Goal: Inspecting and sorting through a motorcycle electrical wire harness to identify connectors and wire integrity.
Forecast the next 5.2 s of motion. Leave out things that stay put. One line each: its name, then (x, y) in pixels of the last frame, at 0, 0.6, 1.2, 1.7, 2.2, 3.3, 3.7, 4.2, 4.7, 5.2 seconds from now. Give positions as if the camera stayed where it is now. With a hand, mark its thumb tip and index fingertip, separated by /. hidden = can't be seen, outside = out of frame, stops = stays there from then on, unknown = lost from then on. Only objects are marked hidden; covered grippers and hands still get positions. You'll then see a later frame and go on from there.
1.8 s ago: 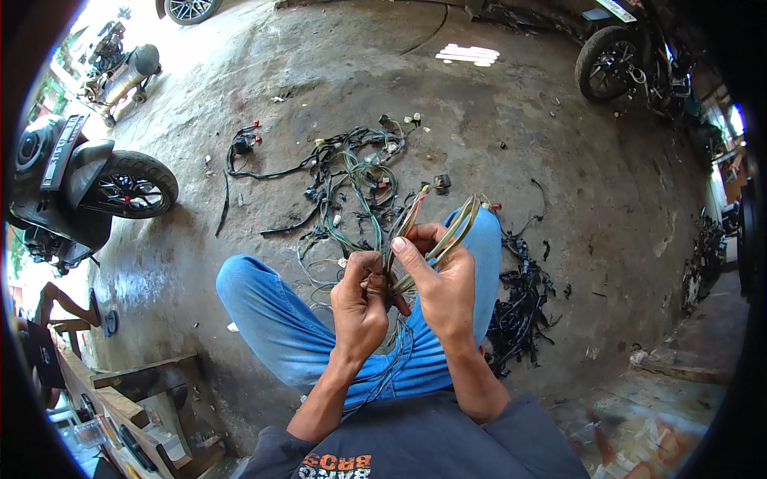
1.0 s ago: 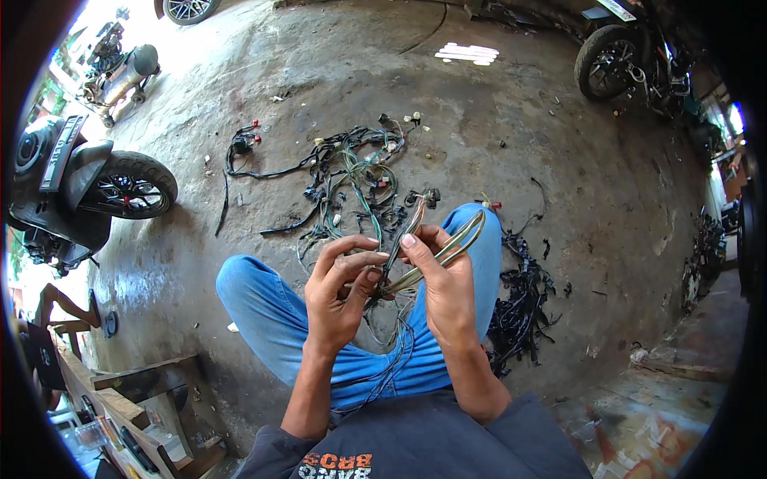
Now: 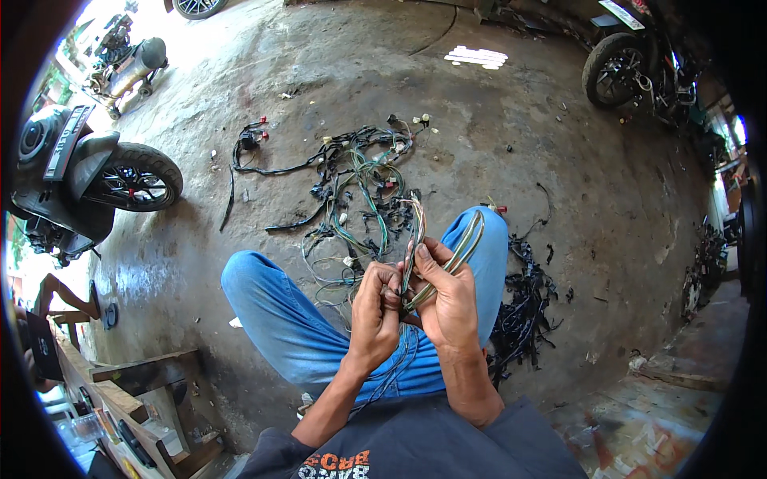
multicolored motorcycle wire harness: (405, 293) (423, 288) (418, 280) (412, 291) (417, 286) (402, 302) (388, 304) (386, 290) (396, 269) (372, 257)
left hand: (394, 287)/(395, 290) (361, 283)/(379, 292) (409, 293)/(407, 281) (406, 300)/(396, 317) (407, 292)/(403, 282) (389, 315)/(392, 318) (376, 308)/(377, 317) (363, 290)/(370, 291) (383, 269)/(378, 265) (351, 223)/(350, 225)
right hand: (425, 250)/(414, 243) (455, 224)/(435, 223) (425, 239)/(409, 237) (427, 241)/(414, 243) (429, 238)/(415, 238) (405, 248)/(393, 253) (394, 247)/(387, 249) (409, 235)/(388, 241) (388, 283)/(388, 268) (373, 269)/(369, 261)

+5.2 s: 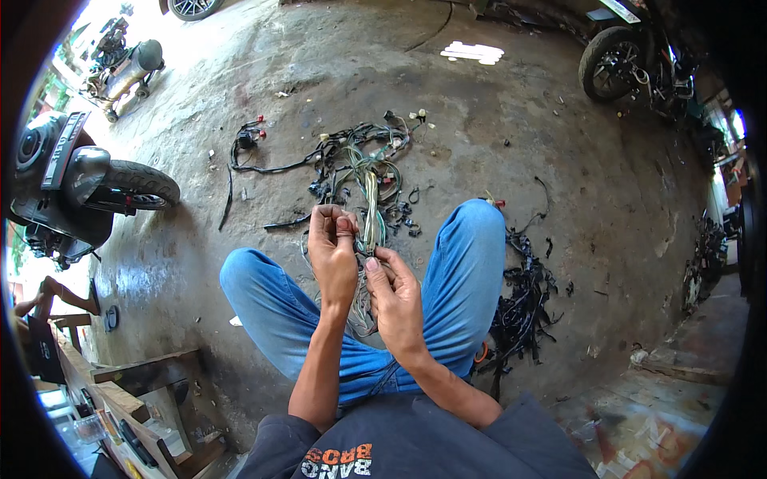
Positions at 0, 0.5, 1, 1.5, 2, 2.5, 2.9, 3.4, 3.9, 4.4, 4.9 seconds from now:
multicolored motorcycle wire harness: (369, 251) (421, 274) (426, 255) (419, 259) (392, 246) (387, 245) (382, 239) (416, 225) (403, 234) (406, 249) (406, 247)
left hand: (347, 218)/(346, 220) (286, 178)/(291, 180) (352, 224)/(358, 235) (371, 241)/(373, 236) (364, 219)/(374, 229) (357, 220)/(366, 232) (351, 229)/(359, 235) (340, 232)/(359, 245) (392, 248)/(395, 246) (386, 265)/(402, 287) (390, 262)/(407, 281)
right hand: (370, 263)/(366, 255) (423, 285)/(408, 274) (437, 262)/(411, 243) (433, 261)/(402, 251) (416, 237)/(385, 242) (404, 236)/(373, 239) (402, 232)/(381, 239) (429, 223)/(408, 218) (416, 233)/(407, 225) (419, 221)/(416, 216) (441, 222)/(431, 220)

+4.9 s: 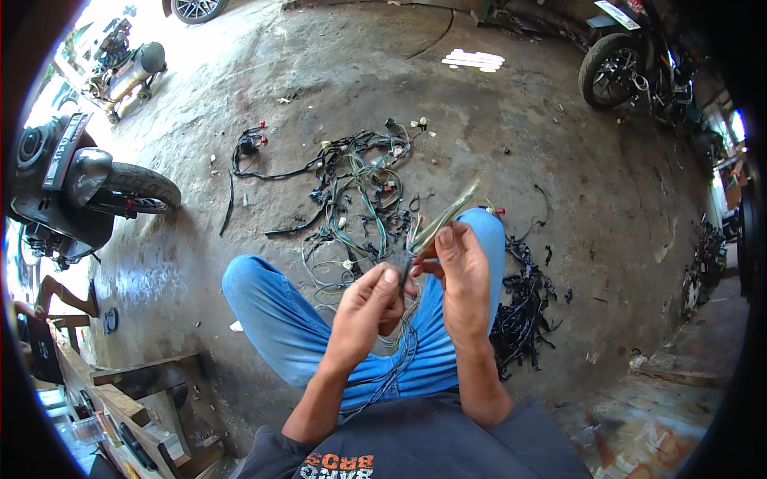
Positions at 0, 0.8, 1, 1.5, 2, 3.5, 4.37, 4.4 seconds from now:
multicolored motorcycle wire harness: (407, 257) (431, 272) (430, 266) (421, 277) (424, 272) (391, 254) (399, 275) (400, 276)
left hand: (391, 272)/(408, 290) (407, 297)/(405, 281) (396, 290)/(394, 275) (388, 286)/(380, 280) (414, 286)/(405, 270) (380, 275)/(386, 263) (381, 275)/(385, 276) (381, 275)/(385, 276)
right hand: (442, 233)/(431, 230) (458, 242)/(445, 224) (458, 241)/(448, 235) (498, 262)/(461, 268) (466, 264)/(434, 267) (387, 260)/(404, 220) (402, 294)/(396, 224) (402, 294)/(395, 224)

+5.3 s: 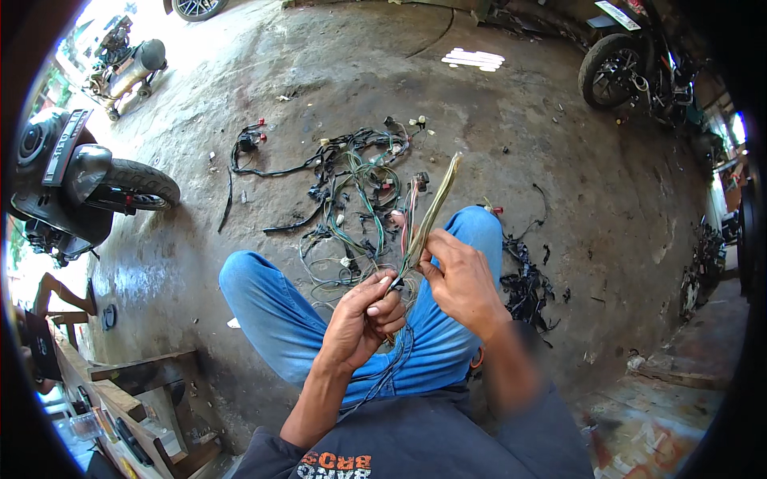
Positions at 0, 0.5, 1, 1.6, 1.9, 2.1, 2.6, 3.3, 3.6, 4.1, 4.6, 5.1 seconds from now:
multicolored motorcycle wire harness: (401, 271) (354, 258) (363, 216) (387, 232) (391, 244) (367, 251) (345, 243) (390, 248) (368, 218) (340, 203) (350, 202) (382, 215)
left hand: (381, 278)/(393, 275) (340, 264)/(372, 253) (367, 220)/(370, 205) (396, 241)/(382, 214) (401, 269)/(389, 230) (370, 261)/(364, 232) (327, 244)/(337, 216) (393, 199)/(417, 207) (349, 137)/(367, 142) (319, 125)/(329, 107) (317, 129)/(335, 108) (320, 143)/(347, 118)
right hand: (426, 262)/(424, 252) (514, 208)/(502, 190) (543, 290)/(536, 301) (518, 262)/(527, 240) (395, 221)/(395, 200) (408, 215)/(405, 206) (504, 205)/(491, 254) (412, 313)/(426, 317) (401, 313)/(419, 306) (460, 259)/(471, 234) (421, 261)/(445, 224) (439, 205)/(419, 206)

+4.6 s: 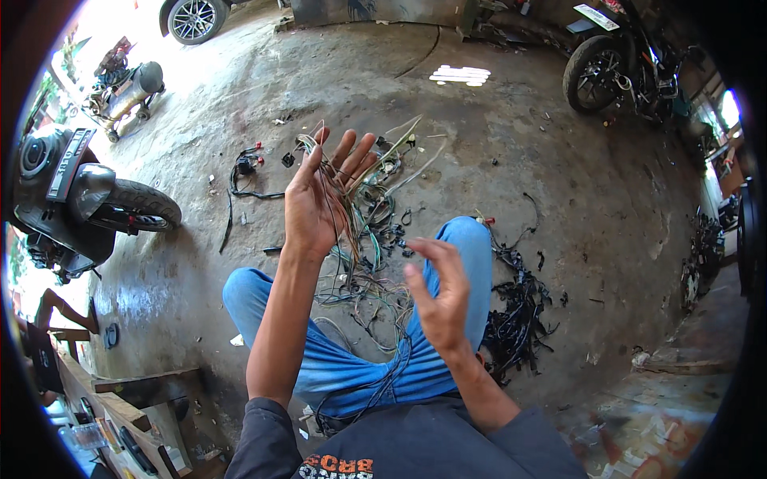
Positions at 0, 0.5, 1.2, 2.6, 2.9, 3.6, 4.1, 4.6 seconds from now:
multicolored motorcycle wire harness: (348, 216) (377, 226) (378, 229) (381, 233) (379, 237) (376, 240) stops
left hand: (315, 148)/(331, 129) (318, 161)/(342, 138) (310, 171)/(330, 149) (366, 201)/(352, 157) (360, 199)/(342, 157) (354, 200)/(339, 160) (352, 201)/(335, 157) (348, 200)/(333, 157)
right hand: (416, 268)/(437, 233) (431, 215)/(412, 218) (434, 218)/(415, 221) (402, 239)/(406, 229) (402, 245)/(404, 228) (404, 251)/(404, 230) (410, 260)/(405, 234) (407, 258)/(403, 232)

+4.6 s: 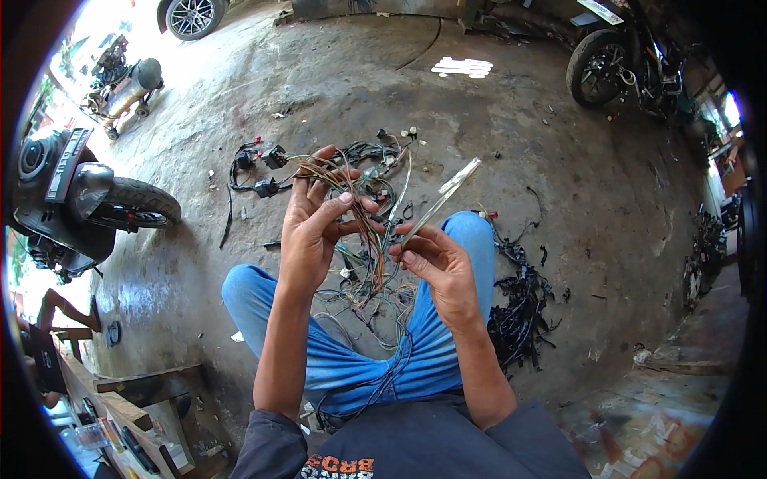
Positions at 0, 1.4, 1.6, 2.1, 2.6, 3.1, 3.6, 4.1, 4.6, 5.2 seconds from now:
multicolored motorcycle wire harness: (372, 239) (340, 284) (342, 289) (340, 295) (337, 298) (335, 297) (334, 298) (334, 298) (335, 288) (337, 281)
left hand: (345, 196)/(330, 152) (265, 207)/(289, 197) (245, 213)/(270, 200) (227, 226)/(247, 212) (212, 232)/(229, 220) (214, 231)/(232, 220) (217, 235)/(234, 222) (220, 234)/(237, 224) (230, 222)/(248, 209) (247, 206)/(265, 199)
right hand: (406, 255)/(402, 229) (440, 227)/(416, 219) (462, 230)/(413, 221) (507, 247)/(405, 213) (515, 253)/(425, 196) (512, 252)/(425, 196) (509, 249)/(434, 191) (509, 248)/(436, 192) (503, 215)/(445, 171) (443, 226)/(415, 186)

